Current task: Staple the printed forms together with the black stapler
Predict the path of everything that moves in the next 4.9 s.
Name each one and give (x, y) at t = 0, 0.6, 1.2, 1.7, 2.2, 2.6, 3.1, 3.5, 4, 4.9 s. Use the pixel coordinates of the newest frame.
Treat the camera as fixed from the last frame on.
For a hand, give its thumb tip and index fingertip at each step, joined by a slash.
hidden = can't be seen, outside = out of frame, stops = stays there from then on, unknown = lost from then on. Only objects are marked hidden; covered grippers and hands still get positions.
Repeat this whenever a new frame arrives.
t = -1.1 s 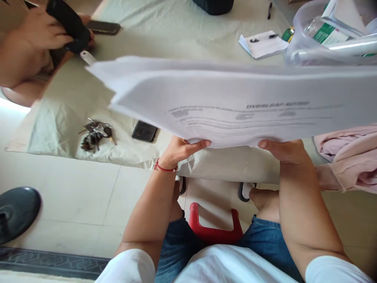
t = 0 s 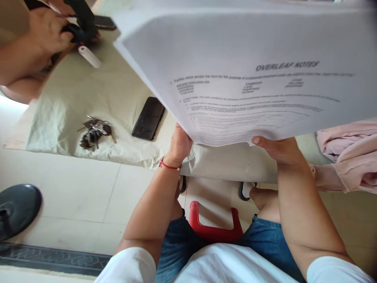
stack of printed forms: (244, 83) (244, 79) (243, 83) (241, 117) (253, 92) (233, 89) (238, 137) (246, 180) (248, 181) (238, 177)
left hand: (187, 114)/(197, 108) (205, 124)/(195, 116) (209, 136)/(209, 127) (210, 136)/(206, 125) (220, 140)/(217, 122) (217, 137)/(221, 131) (206, 119)/(213, 123) (230, 140)/(227, 155) (240, 152)/(238, 162) (229, 141)/(224, 154)
right hand: (249, 136)/(252, 112) (255, 130)/(260, 106) (249, 128)/(251, 106) (252, 136)/(255, 114) (245, 135)/(246, 117) (267, 119)/(256, 116) (263, 137)/(257, 144) (288, 159)/(288, 151) (245, 127)/(240, 133) (233, 132)/(228, 134)

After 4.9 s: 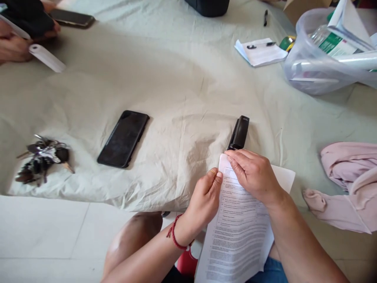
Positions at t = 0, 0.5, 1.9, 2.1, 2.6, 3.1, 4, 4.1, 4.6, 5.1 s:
stack of printed forms: (239, 222) (237, 226) (239, 237) (238, 238) (239, 239) (238, 236) (241, 226) stops
black stapler: (239, 134) (239, 134) (232, 148) (231, 148) stops
left hand: (225, 169)/(220, 186) (223, 170)/(217, 186) (223, 169)/(218, 185) (223, 169)/(218, 186) (223, 169)/(217, 185) (223, 173)/(212, 190) (212, 173)/(212, 187) stops
right hand: (231, 157)/(224, 157) (233, 150)/(226, 155) (232, 151)/(227, 137) stops

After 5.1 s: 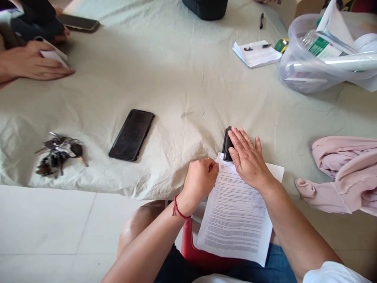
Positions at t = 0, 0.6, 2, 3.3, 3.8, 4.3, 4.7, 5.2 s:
stack of printed forms: (239, 210) (240, 215) (234, 201) (224, 166) (232, 153) (221, 143) (228, 139) (233, 137)
black stapler: (228, 144) (228, 145) (235, 124) (241, 110) hidden hidden hidden hidden
left hand: (214, 166)/(212, 178) (214, 166)/(212, 177) (216, 169)/(214, 179) (188, 141)/(182, 148) (212, 158)/(213, 167) (202, 148)/(198, 148) (201, 148)/(197, 151) (201, 149)/(192, 145)
right hand: (229, 149)/(225, 132) (228, 149)/(225, 132) (239, 142)/(235, 122) (247, 143)/(248, 143) (258, 132)/(263, 133) (243, 142)/(244, 134) (254, 138)/(252, 133) (258, 135)/(261, 127)

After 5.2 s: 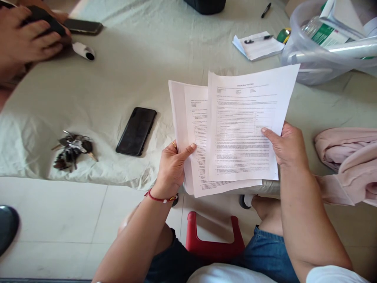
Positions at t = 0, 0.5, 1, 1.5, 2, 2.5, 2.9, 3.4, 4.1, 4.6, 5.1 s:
stack of printed forms: (233, 131) (233, 131) (232, 131) (233, 131) (235, 131) (226, 135) (224, 138) (235, 133) (230, 138) (234, 135) (231, 139)
left hand: (201, 142)/(193, 140) (200, 142)/(193, 138) (201, 142)/(194, 138) (200, 142)/(194, 138) (201, 143)/(194, 138) (200, 142)/(194, 139) (197, 139)/(193, 141) (196, 139)/(191, 147) (195, 137)/(195, 144) (196, 138)/(196, 144) (190, 134)/(195, 144)
right hand: (259, 128)/(262, 121) (259, 128)/(262, 120) (258, 128)/(261, 121) (259, 128)/(263, 121) (264, 125)/(267, 120) (254, 129)/(256, 125) (250, 133)/(254, 128) unknown

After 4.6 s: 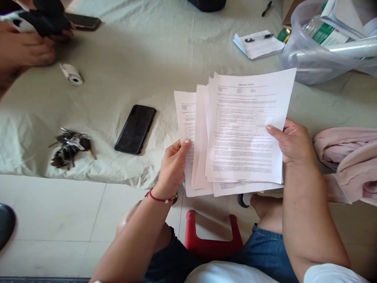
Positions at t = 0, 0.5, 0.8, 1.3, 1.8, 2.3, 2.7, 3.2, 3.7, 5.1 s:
stack of printed forms: (234, 134) (231, 138) (230, 138) (231, 136) (228, 139) (231, 133) (231, 129) (230, 131) (229, 136) (226, 145)
left hand: (197, 136)/(196, 143) (190, 132)/(195, 142) (195, 135)/(196, 145) (193, 135)/(198, 142) (195, 138)/(200, 145) (190, 138)/(194, 145) stops
right hand: (262, 125)/(265, 120) (255, 130)/(256, 125) (254, 130)/(254, 125) (254, 130)/(254, 124) (252, 130)/(254, 124) (254, 124)/(259, 120) (256, 123)/(260, 120) (253, 125)/(256, 124) (257, 126)/(262, 126) (252, 133)/(254, 133)

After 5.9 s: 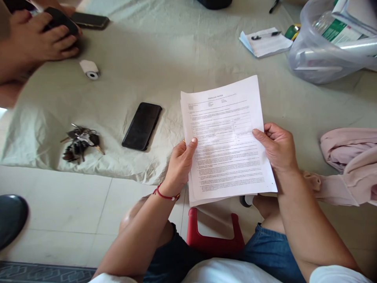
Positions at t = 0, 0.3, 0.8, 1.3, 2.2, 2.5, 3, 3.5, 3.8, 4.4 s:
stack of printed forms: (227, 141) (220, 140) (225, 83) (240, 84) (241, 107) (228, 99) (226, 110) (213, 117) (194, 115) (206, 121)
left hand: (199, 136)/(205, 140) (199, 137)/(203, 140) (185, 134)/(189, 129) (203, 147)/(196, 136) (208, 148)/(204, 137) (205, 138)/(205, 134) (211, 143)/(213, 136) (206, 139)/(205, 134) (192, 131)/(189, 127) (201, 137)/(199, 132)
right hand: (250, 130)/(255, 135) (245, 134)/(254, 126) (253, 133)/(249, 127) (264, 142)/(254, 126) (245, 150)/(242, 131) (255, 137)/(242, 135) (257, 131)/(239, 125) (253, 130)/(241, 135) (245, 135)/(238, 141) (250, 133)/(244, 144)

